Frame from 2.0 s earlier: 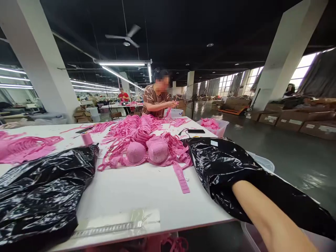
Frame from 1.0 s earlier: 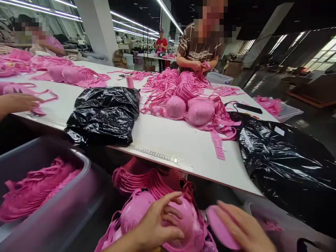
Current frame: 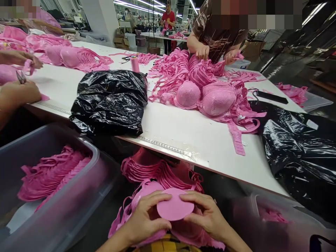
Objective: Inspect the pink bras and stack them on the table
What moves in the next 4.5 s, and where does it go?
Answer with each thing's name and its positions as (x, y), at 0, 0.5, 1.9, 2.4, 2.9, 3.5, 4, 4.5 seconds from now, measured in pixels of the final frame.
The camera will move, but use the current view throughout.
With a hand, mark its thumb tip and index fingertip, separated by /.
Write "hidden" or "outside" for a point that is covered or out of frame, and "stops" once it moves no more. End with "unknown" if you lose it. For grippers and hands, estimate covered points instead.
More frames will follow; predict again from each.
pink oval foam bra pad: (175, 204) (174, 200) (165, 202) (138, 170) (128, 165) (131, 164) (131, 169) (131, 169)
pink lace bra: (160, 177) (160, 177) (160, 177) (160, 177) (138, 175) stops
left hand: (171, 230)/(171, 198) (174, 205)/(176, 202) (163, 201)/(164, 204) (133, 173)/(139, 173) (127, 163)/(133, 162) (128, 168)/(132, 163) (132, 170)/(136, 166) (127, 172)/(132, 168)
right hand: (182, 219)/(178, 198) (181, 205)/(181, 205) (164, 203)/(162, 203) (149, 180)/(147, 170) (143, 177)/(141, 183) (133, 166)/(131, 166) (132, 164)/(134, 167) unknown

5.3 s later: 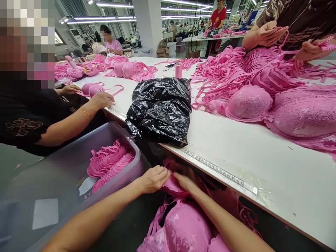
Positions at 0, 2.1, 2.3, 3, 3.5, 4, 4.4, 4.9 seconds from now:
pink lace bra: (174, 186) (177, 184) (175, 180) (175, 179) (178, 186) (173, 187) (176, 186) (178, 186)
left hand: (167, 177)/(173, 175) (174, 171)/(182, 171) (173, 171)/(179, 172) (175, 170)/(177, 172) (170, 178)/(174, 180) (170, 182)/(175, 183) (174, 178)/(175, 179) (181, 179)/(177, 177)

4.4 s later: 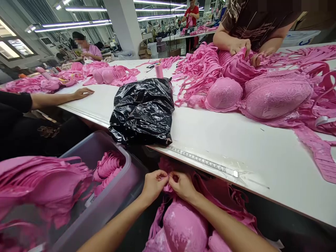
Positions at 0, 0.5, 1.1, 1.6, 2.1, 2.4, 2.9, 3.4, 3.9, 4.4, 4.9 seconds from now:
pink lace bra: (169, 185) (169, 185) (172, 187) (171, 186) (172, 186) (171, 189) (171, 186) (171, 184) (172, 178) (174, 178) (171, 176)
left hand: (166, 177)/(168, 178) (172, 177)/(169, 175) (174, 178)/(171, 178) (172, 176)/(170, 176) (172, 181)/(172, 181) (171, 177)/(173, 178) (171, 180)/(174, 179) (169, 175)/(172, 175) (168, 185)/(168, 182) (173, 180)/(174, 178) (176, 182)/(172, 178)
right hand: (170, 177)/(168, 183) (172, 177)/(171, 182) (175, 178)/(174, 183) (174, 177)/(175, 181) (177, 188)/(175, 189) (175, 185)/(172, 188) (174, 178)/(172, 179) (173, 177)/(171, 181) (170, 189)/(167, 189) (176, 183)/(174, 186) (176, 187)/(176, 191)

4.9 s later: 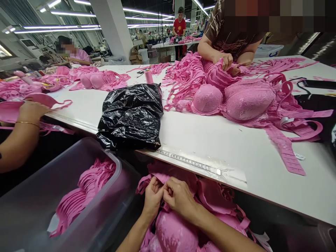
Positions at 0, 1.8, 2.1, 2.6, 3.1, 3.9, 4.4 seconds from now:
pink lace bra: (163, 181) (169, 193) (167, 194) (165, 195) (166, 194) (170, 192) (170, 190)
left hand: (168, 186)/(164, 182) (173, 198)/(166, 177) (170, 199)/(166, 181) (167, 202)/(166, 183) (168, 202)/(169, 186) (167, 196)/(168, 184) (173, 196)/(171, 185)

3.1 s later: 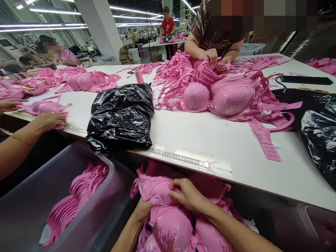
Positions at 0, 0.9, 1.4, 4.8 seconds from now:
pink lace bra: (159, 192) (163, 190) (163, 188) (166, 188)
left hand: (162, 199)/(162, 183) (160, 193)/(161, 181) (166, 192)/(164, 183) unknown
right hand: (171, 193)/(170, 195) (173, 195)/(167, 188) (175, 182)/(171, 175) (192, 187)/(186, 182)

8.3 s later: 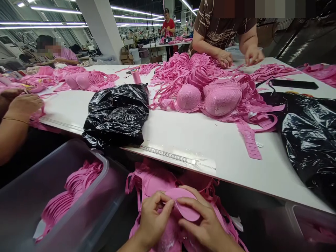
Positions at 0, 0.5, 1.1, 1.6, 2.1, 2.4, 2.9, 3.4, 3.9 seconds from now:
pink lace bra: (159, 181) (159, 181) (159, 181) (159, 181) (159, 181) (159, 181) (159, 181) (171, 188) (175, 192)
pink oval foam bra pad: (184, 203) (184, 200) (181, 210) (179, 212) (185, 211) (182, 211) (186, 206) (212, 195) (223, 234)
left hand: (171, 201)/(172, 208) (176, 202)/(173, 189) (178, 210)/(177, 210) (179, 213)/(179, 215) (178, 214)/(181, 216) (179, 209)/(178, 214) (180, 196)/(180, 204) (181, 205)/(187, 214) (216, 214)/(210, 213)
right hand: (181, 217)/(177, 201) (184, 201)/(185, 188) (182, 204)/(179, 206) (184, 211)/(181, 212) (188, 209)/(186, 207) (188, 216)/(187, 218) (193, 210)/(186, 207) (217, 196)/(214, 194) (221, 230)/(220, 234)

